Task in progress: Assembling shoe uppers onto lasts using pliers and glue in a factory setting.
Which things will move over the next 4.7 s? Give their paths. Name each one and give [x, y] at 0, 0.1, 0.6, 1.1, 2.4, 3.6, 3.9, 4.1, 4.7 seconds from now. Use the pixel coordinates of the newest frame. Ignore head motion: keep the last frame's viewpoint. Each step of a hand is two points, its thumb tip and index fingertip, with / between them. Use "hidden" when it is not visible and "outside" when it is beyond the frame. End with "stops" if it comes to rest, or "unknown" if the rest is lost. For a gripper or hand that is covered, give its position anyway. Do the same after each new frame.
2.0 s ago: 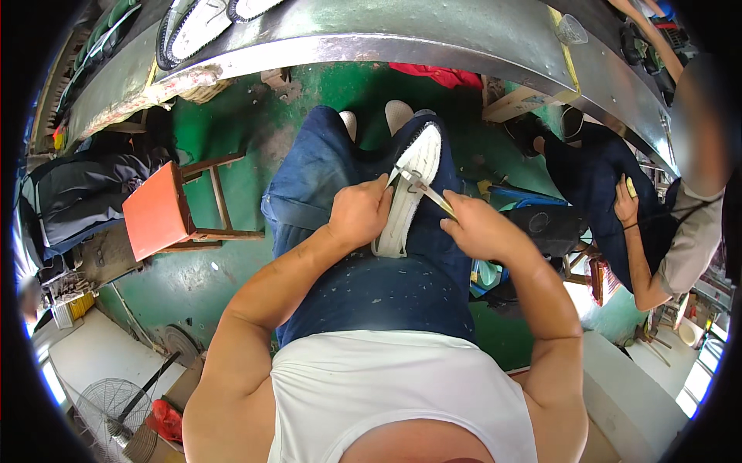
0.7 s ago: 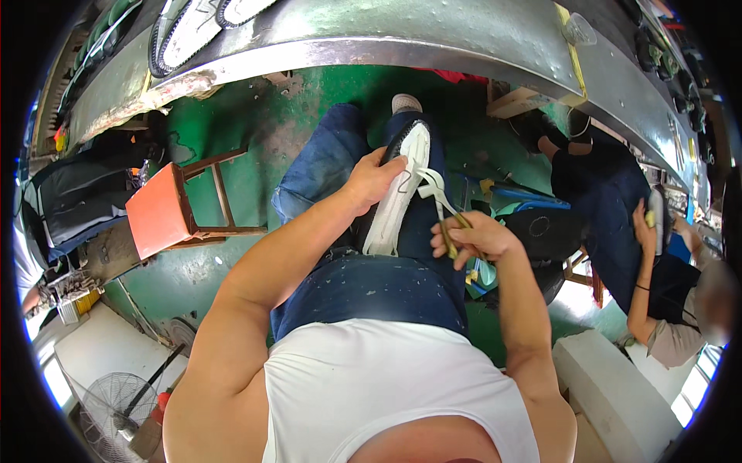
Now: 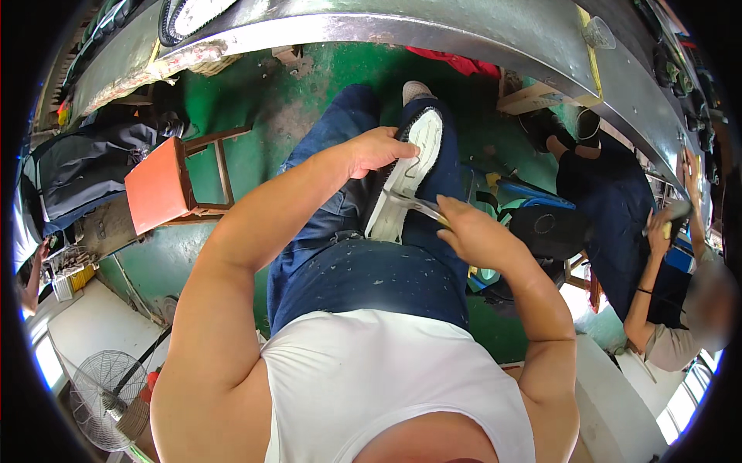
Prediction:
metal lasting pliers: [420, 207] [416, 207] [423, 212] [434, 232] [451, 186] [419, 195] [401, 174] [399, 165] [415, 211]
black shoe on green last: [405, 174] [404, 176] [403, 170] [416, 175] outside hidden hidden hidden hidden
black shoe on green last: outside outside outside outside outside [364, 176] stops
left hand: [420, 152]/[419, 148] [421, 154]/[419, 150] [405, 174]/[402, 137] [404, 205]/[387, 155] outside [362, 141]/[365, 99] [355, 136]/[366, 103] [358, 131]/[363, 102] [358, 145]/[355, 108]
right hand: [440, 232]/[441, 200] [433, 230]/[438, 198] [433, 237]/[437, 224] [442, 253]/[436, 256] [457, 196]/[438, 205] [419, 235]/[414, 212] [399, 213]/[392, 199] [396, 196]/[400, 196] [430, 226]/[429, 206]

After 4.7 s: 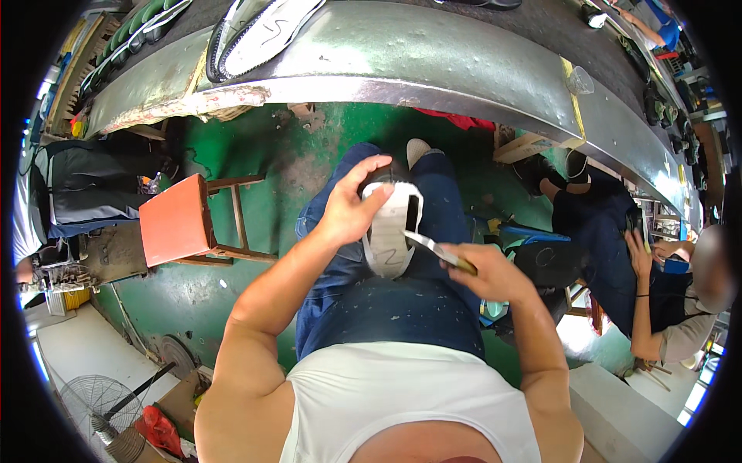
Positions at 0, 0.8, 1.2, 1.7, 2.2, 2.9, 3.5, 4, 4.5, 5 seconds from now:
metal lasting pliers: [438, 250] [430, 146] [451, 230] [453, 255] [433, 247] [477, 207] [494, 227] [468, 239] [436, 220] [449, 231]
black shoe on green last: [392, 222] [411, 223] [421, 218] [434, 222] [429, 218] [432, 222] [437, 209] [412, 224] stops
left hand: [390, 193]/[387, 161] [407, 229]/[392, 196] [389, 231]/[410, 201] [402, 252]/[406, 210] [403, 208]/[404, 200] [425, 232]/[440, 207] [398, 240]/[410, 191] [429, 166]/[433, 185] [401, 198]/[407, 195] [426, 198]/[415, 190]
right hand: [452, 262]/[450, 245] [431, 177]/[431, 176] [425, 239]/[439, 223] [461, 277]/[462, 252] [441, 268]/[445, 251] [468, 232]/[473, 223] [476, 245]/[471, 238] [469, 261]/[470, 247] [445, 243]/[454, 243] [453, 242]/[441, 251]

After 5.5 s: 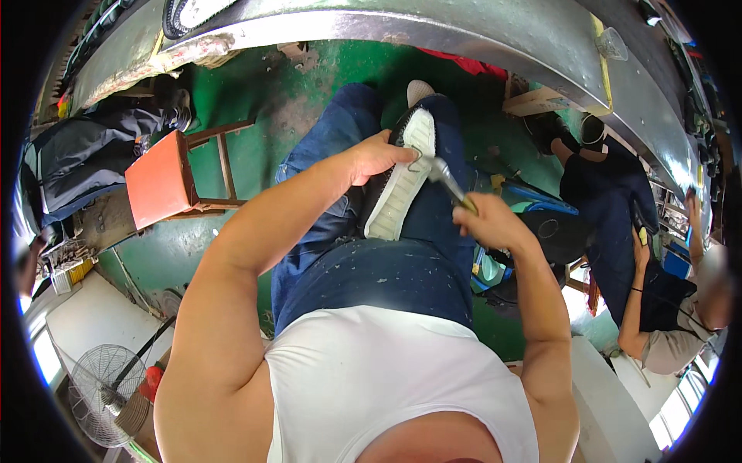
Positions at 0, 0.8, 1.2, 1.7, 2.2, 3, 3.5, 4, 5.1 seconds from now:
metal lasting pliers: [452, 185] [431, 222] [417, 232] [446, 235] [458, 201] outside [521, 6] [510, 7] outside
black shoe on green last: [400, 174] [412, 179] [410, 178] [414, 183] [402, 177] outside outside stops
left hand: [422, 154]/[410, 142] [411, 184]/[398, 139] [407, 186]/[389, 142] [396, 215]/[380, 168] [387, 209]/[382, 163] outside outside outside outside
right hand: [453, 209]/[461, 215] [438, 248]/[445, 236] [443, 250]/[447, 242] [451, 258]/[456, 262] [459, 224]/[458, 229] [524, 4]/outside [526, 21]/[539, 0] [525, 25]/outside outside

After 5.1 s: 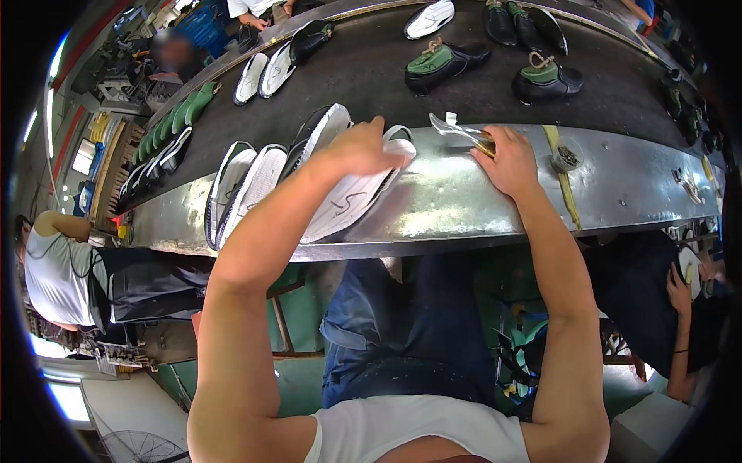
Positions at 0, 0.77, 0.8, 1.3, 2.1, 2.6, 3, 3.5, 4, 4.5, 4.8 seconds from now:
metal lasting pliers: [466, 134] [440, 364] [436, 363] [430, 346] [457, 359] [465, 313] [476, 313] [454, 305] [460, 298] [472, 302] [457, 312]
black shoe on green last: [359, 189] [388, 371] [388, 373] [383, 380] [385, 374] [426, 345] [429, 343] [432, 374] [417, 360] [422, 354] [423, 358]
left hand: [400, 160]/[374, 123] [395, 341]/[389, 311] [395, 340]/[389, 311] [390, 338]/[393, 312] [395, 325]/[392, 301] [420, 329]/[418, 307] [428, 346]/[426, 315] [415, 342]/[405, 327] [394, 337]/[412, 338] [421, 334]/[412, 300] [409, 338]/[413, 301]
right hand: [475, 151]/[486, 131] [444, 387]/[442, 377] [439, 388]/[437, 378] [431, 368]/[434, 361] [456, 384]/[457, 374] [445, 343]/[462, 327] [466, 339]/[475, 329] [452, 327]/[438, 327] [444, 334]/[440, 303] [448, 331]/[452, 316] [445, 316]/[435, 321]

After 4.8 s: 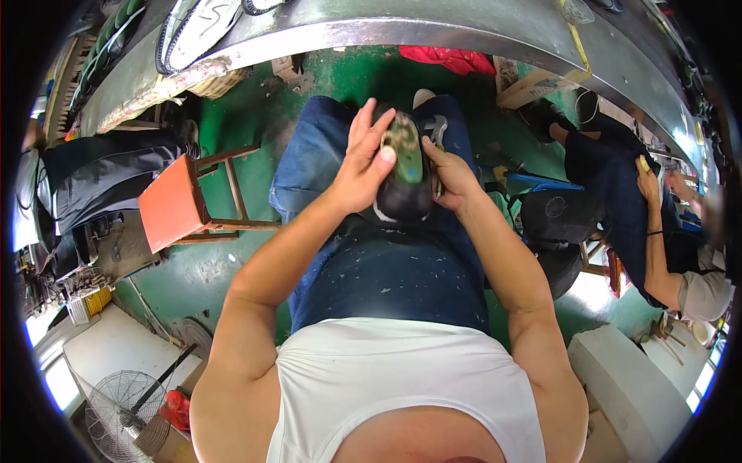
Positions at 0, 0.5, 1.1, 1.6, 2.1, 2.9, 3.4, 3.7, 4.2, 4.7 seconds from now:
metal lasting pliers: [437, 137] [425, 200] [398, 129] [450, 104] [400, 118] [449, 82] [454, 179] [433, 165] [428, 159] [426, 164]
black shoe on green last: [403, 164] [404, 139] [390, 154] [413, 139] [390, 166] [413, 139] [391, 181] stops
left hand: [384, 139]/[387, 107] [408, 176]/[393, 101] [400, 148]/[386, 88] [409, 179]/[400, 94] [373, 133]/[376, 124] [462, 197]/[495, 173] [392, 127]/[391, 104] [383, 135]/[391, 107] [384, 135]/[392, 111] [388, 124]/[391, 105]
right hand: [424, 138]/[409, 148] [423, 163]/[410, 172] [414, 139]/[416, 104] [440, 117]/[430, 127] [399, 128]/[400, 133] [474, 107]/[450, 110] [448, 207]/[446, 198] [434, 205]/[427, 196] [429, 188]/[433, 178] [441, 202]/[445, 183]

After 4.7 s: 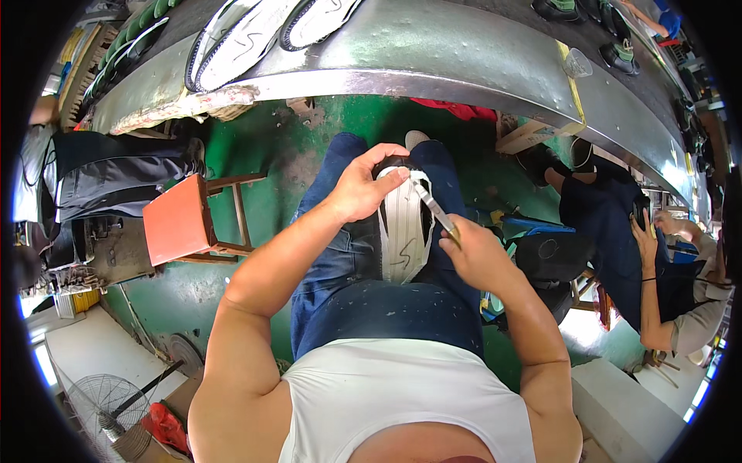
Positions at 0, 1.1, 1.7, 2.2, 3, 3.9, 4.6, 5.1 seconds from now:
metal lasting pliers: [436, 210] [433, 231] [440, 225] [464, 191] [427, 240] [472, 193] [427, 240] [424, 240]
black shoe on green last: [405, 221] [421, 220] [420, 219] [426, 223] [424, 218] [413, 213] [422, 221] [416, 214]
left hand: [406, 171]/[409, 153] [404, 215]/[406, 196] [414, 219]/[411, 185] [420, 224]/[434, 201] [407, 251]/[399, 201] [422, 191]/[405, 186] [392, 249]/[403, 204] [388, 202]/[393, 200]
right hand: [447, 245]/[451, 227] [446, 258]/[453, 251] [437, 246]/[437, 248] [464, 214]/[463, 226] [440, 257]/[444, 253] [456, 212]/[454, 208] [459, 259]/[455, 232] [443, 262]/[444, 240]

